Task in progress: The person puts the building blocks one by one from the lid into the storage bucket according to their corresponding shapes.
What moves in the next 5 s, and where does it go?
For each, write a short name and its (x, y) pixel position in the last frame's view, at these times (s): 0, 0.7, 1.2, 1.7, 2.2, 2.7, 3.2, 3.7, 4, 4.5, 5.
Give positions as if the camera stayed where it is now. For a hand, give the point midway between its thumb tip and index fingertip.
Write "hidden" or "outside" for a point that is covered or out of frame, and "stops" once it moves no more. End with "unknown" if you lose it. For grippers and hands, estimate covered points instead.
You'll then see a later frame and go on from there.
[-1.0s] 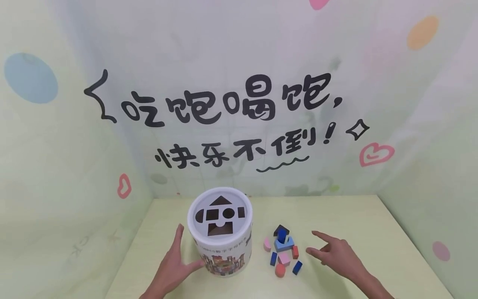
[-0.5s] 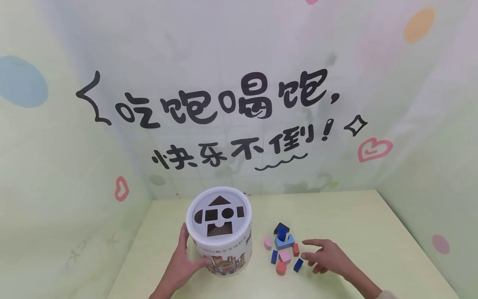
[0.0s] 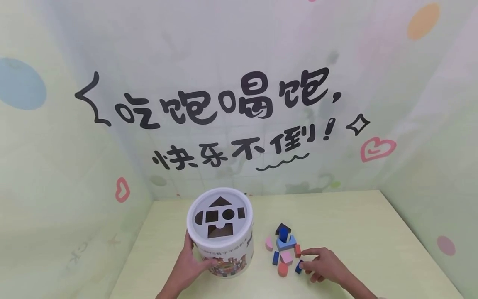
dark blue rectangular block: (300, 267) (300, 267) (300, 266) (301, 263) (297, 254) (291, 243) (283, 230) (275, 212) (268, 209) (253, 205) (245, 205)
right hand: (292, 260) (290, 266) (290, 268) (289, 266) (284, 257) (278, 250) (271, 238) (263, 219) (257, 216) (241, 213) (234, 212)

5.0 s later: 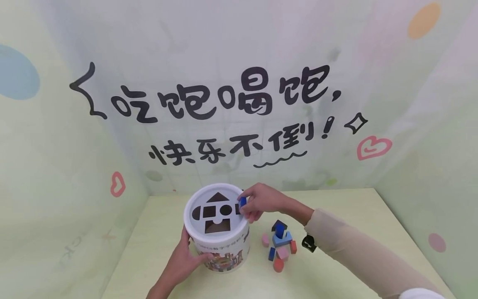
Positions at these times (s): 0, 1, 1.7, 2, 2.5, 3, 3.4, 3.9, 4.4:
dark blue rectangular block: (243, 202) hidden (220, 230) stops
right hand: (232, 209) (234, 214) (241, 205) (248, 202) (257, 203) (265, 211) (270, 217) (272, 225) (271, 230)

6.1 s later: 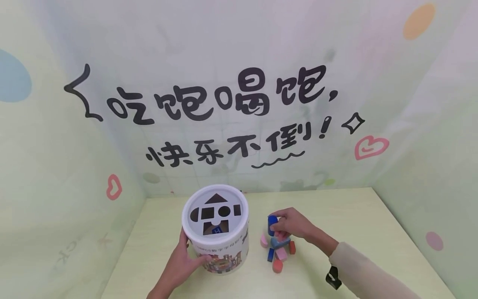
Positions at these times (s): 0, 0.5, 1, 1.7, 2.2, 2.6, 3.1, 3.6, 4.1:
dark blue cylinder block: (273, 225) (268, 223) (265, 222) (256, 211) (253, 208) (246, 207) (236, 207) (230, 206) (223, 204)
right hand: (262, 223) (258, 222) (254, 221) (245, 211) (241, 207) (237, 205) (226, 207) (220, 205) (214, 203)

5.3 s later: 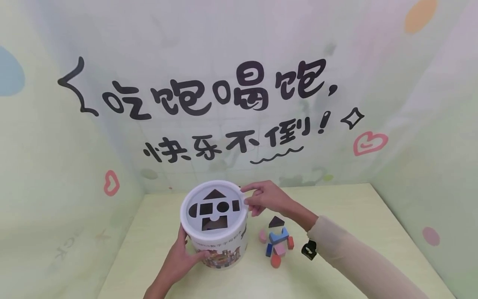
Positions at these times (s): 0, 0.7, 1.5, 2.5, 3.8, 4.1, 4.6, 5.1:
light blue arch block: (279, 237) (279, 237) (279, 237) (279, 237) (276, 234) (275, 234) (275, 227) (271, 218)
right hand: (236, 197) (255, 201) (270, 217) (274, 232) (274, 235) (273, 234) (273, 227) (269, 218)

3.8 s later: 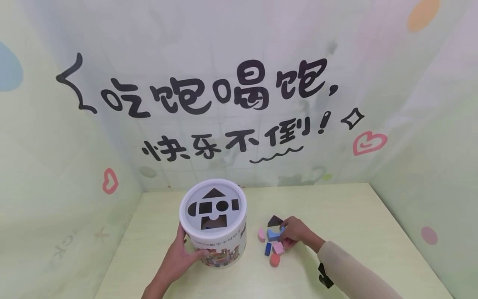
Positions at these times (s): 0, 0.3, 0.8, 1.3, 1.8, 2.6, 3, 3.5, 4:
light blue arch block: (276, 234) (274, 234) (275, 227) (271, 218) (267, 207) (264, 194) (252, 195) (244, 203) (237, 206)
right hand: (273, 234) (272, 233) (272, 227) (268, 217) (265, 206) (262, 194) (251, 196) (242, 203) (235, 207)

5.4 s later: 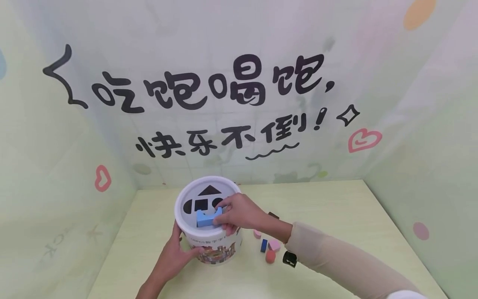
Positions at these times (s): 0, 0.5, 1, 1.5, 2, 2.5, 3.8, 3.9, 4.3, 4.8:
right hand: (207, 218) (209, 217) (219, 209) (232, 203) (244, 196) (254, 197) (264, 215) stops

